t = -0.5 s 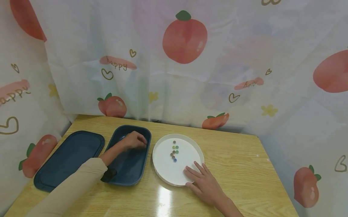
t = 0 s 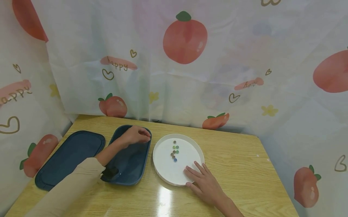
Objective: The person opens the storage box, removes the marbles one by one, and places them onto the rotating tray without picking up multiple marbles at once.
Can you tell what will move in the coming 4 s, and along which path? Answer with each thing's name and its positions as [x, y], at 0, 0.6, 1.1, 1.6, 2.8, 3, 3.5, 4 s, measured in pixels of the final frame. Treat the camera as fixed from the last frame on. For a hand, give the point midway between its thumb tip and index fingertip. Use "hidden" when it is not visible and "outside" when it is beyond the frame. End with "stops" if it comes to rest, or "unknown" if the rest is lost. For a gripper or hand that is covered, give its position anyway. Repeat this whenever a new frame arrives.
small glass marble: [150, 138] [169, 144] [180, 150] [182, 153] [183, 156] stops
left hand: [156, 138] [175, 144] [186, 151] [189, 154] stops

